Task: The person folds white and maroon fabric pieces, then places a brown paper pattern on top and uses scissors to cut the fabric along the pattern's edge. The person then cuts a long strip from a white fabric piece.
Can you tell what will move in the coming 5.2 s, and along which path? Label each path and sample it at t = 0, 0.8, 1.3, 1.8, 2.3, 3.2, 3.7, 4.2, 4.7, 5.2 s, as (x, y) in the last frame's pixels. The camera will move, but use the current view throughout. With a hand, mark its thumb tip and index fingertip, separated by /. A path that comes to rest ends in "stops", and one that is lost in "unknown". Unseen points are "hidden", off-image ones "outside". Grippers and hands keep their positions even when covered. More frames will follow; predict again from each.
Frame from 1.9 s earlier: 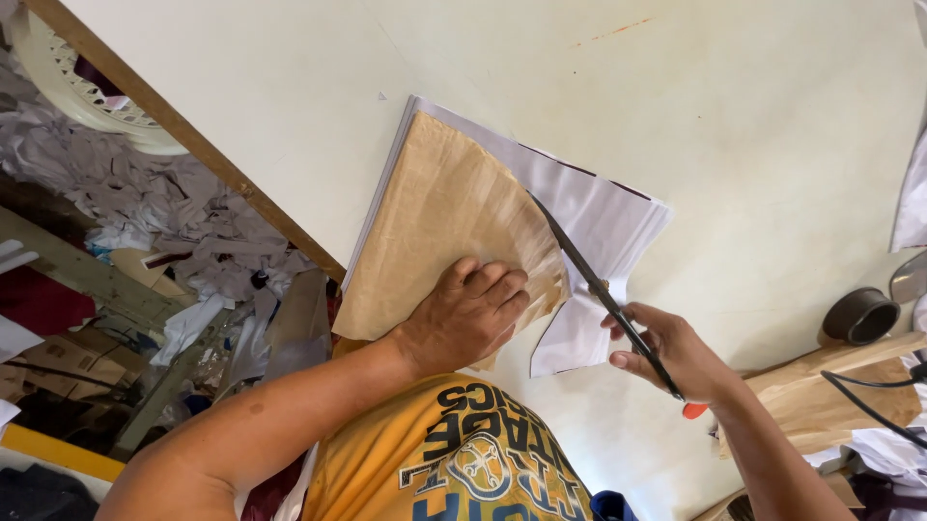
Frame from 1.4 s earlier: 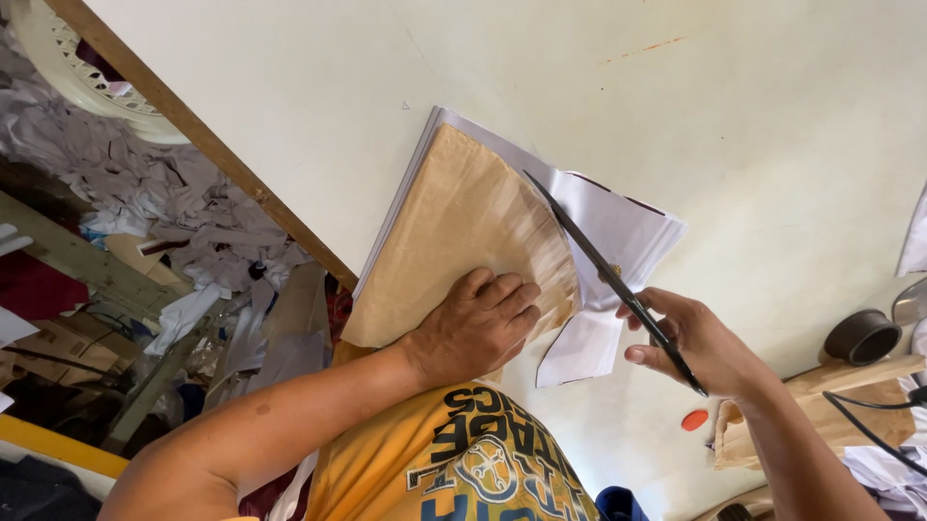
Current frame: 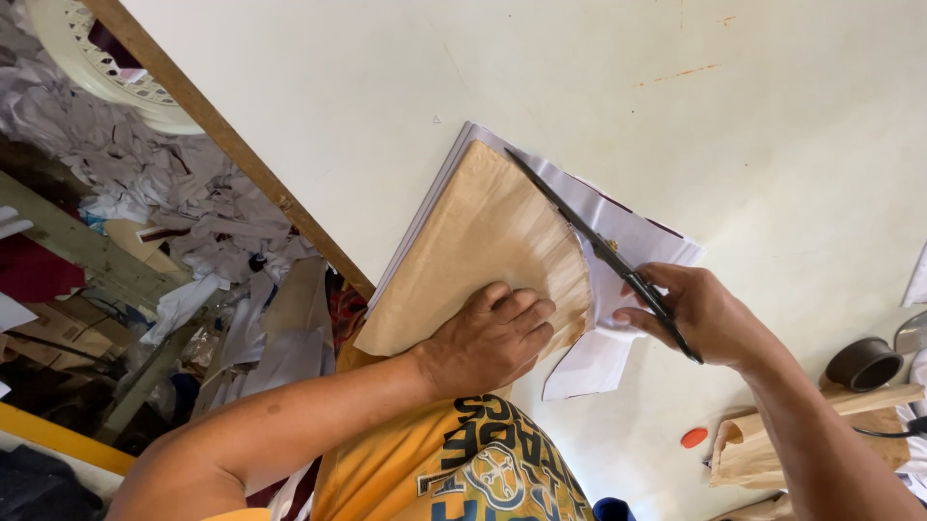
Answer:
black scissors: (604, 250) (596, 224) (583, 203) (618, 429) (594, 458) (632, 452) (614, 470) (690, 432) stops
brown paper pattern: (478, 246) (478, 246) (478, 246) (553, 117) (568, 174) (568, 174) (568, 174) (568, 174) (568, 174) (576, 181)
folded white fabric piece: (472, 240) (472, 240) (472, 240) (547, 132) (564, 187) (564, 187) (564, 187) (564, 187) (564, 187) (572, 189)
white fabric offcut: (616, 282) (616, 282) (616, 282) (616, 282) (617, 388) (602, 416) (593, 388) (509, 380) hidden hidden
left hand: (536, 336)/(537, 331) (537, 338)/(535, 334) (541, 341)/(544, 331) (629, 230)/(633, 205) (567, 416)/(601, 417) (566, 465)/(576, 452) (645, 382)/(673, 366) (497, 398)/(504, 392) (281, 339)/(285, 324) (547, 227)/(584, 168)
right hand: (617, 321)/(625, 304) (616, 306)/(623, 268) (619, 285)/(626, 253) (588, 465)/(596, 455) (571, 500)/(586, 491) (617, 509)/(633, 484) (589, 520)/(618, 501) (636, 501)/(663, 500) (573, 454)/(599, 456) (567, 460)/(594, 462)

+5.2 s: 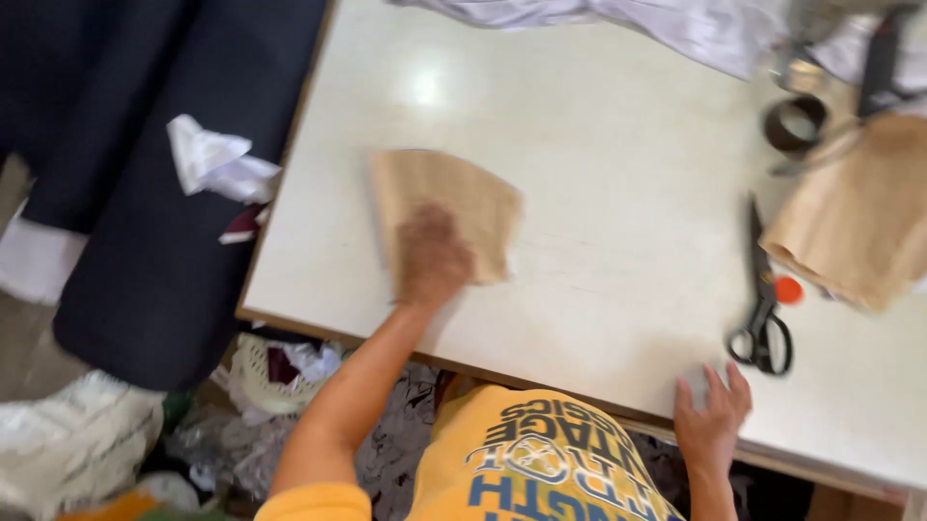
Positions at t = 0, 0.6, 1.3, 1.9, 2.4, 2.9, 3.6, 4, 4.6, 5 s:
brown paper pattern: (446, 217) (518, 251) (827, 352) outside stops
folded white fabric piece: (449, 221) (515, 251) (505, 253) (589, 311) (575, 256) (591, 264) stops
long white fabric with maroon edge: (217, 159) (217, 159) (217, 159) (217, 159) (210, 155) (443, 251) (479, 283) (462, 293) (460, 264) (399, 242)
left hand: (466, 248)/(446, 210) (471, 213)/(477, 206) (481, 228)/(450, 194) (603, 332)/(611, 317) (290, 192)/(288, 191) (456, 280)/(455, 283) (435, 274)/(429, 255) (419, 236)/(413, 226) (420, 227)/(416, 228) (377, 211)/(359, 186)
right hand: (679, 381)/(703, 365) (650, 357)/(669, 337) (887, 367)/(899, 379) (599, 369)/(609, 305) (616, 304)/(607, 292) (507, 310)/(521, 264) (544, 284)/(537, 284) (553, 274)/(553, 270) (515, 322)/(507, 310) (535, 354)/(534, 341)

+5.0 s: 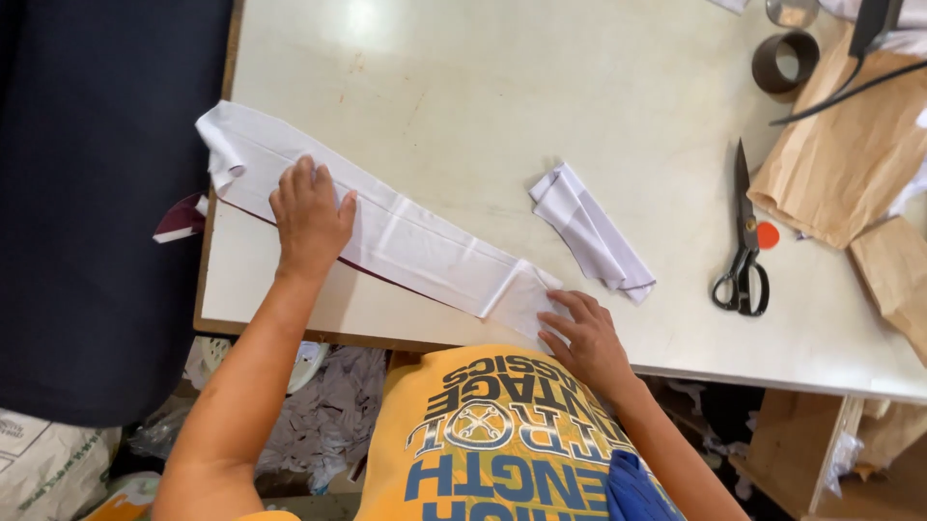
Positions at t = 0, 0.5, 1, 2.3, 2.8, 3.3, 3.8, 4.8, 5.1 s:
black scissors: (747, 232) (747, 232) (748, 246) (599, 351) (600, 353) (558, 320) (522, 295) (447, 233) (426, 217)
long white fabric with maroon edge: (384, 232) (416, 176) (474, 278) (485, 308) (456, 291) (447, 273) (410, 271) (343, 222) (346, 221)
left hand: (350, 194)/(323, 165) (425, 178)/(418, 144) (567, 362)/(558, 365) (579, 374)/(571, 379) (576, 381)/(565, 387) (575, 385)/(562, 390) (502, 318)/(497, 324) (453, 285)/(446, 280) (449, 281)/(444, 280)
right hand: (542, 333)/(538, 320) (651, 309)/(658, 292) (751, 301)/(764, 268) (629, 410)/(623, 395) (621, 406)/(617, 389) (574, 370)/(573, 357) (534, 340)/(539, 337) (455, 279)/(466, 275) (429, 259)/(444, 255)

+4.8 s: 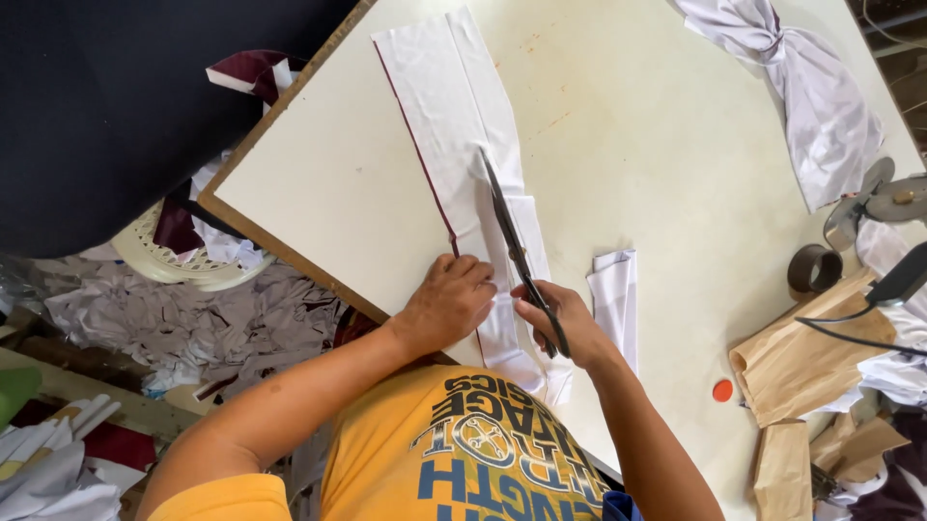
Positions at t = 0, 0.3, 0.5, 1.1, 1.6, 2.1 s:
black scissors: (517, 253) (510, 226) (507, 211) (483, 146) (521, 163) (689, 404)
long white fabric with maroon edge: (471, 203) (471, 209) (471, 207) (466, 214) (462, 223) (384, 270)
left hand: (494, 304)/(489, 295) (491, 298)/(488, 294) (491, 297)/(486, 294) (489, 298)/(485, 296) (479, 294)/(478, 292) (502, 292)/(525, 267)
right hand: (512, 306)/(513, 303) (504, 276)/(506, 273) (500, 260)/(504, 261) (482, 192)/(491, 208) (512, 216)/(520, 216) (655, 435)/(694, 416)

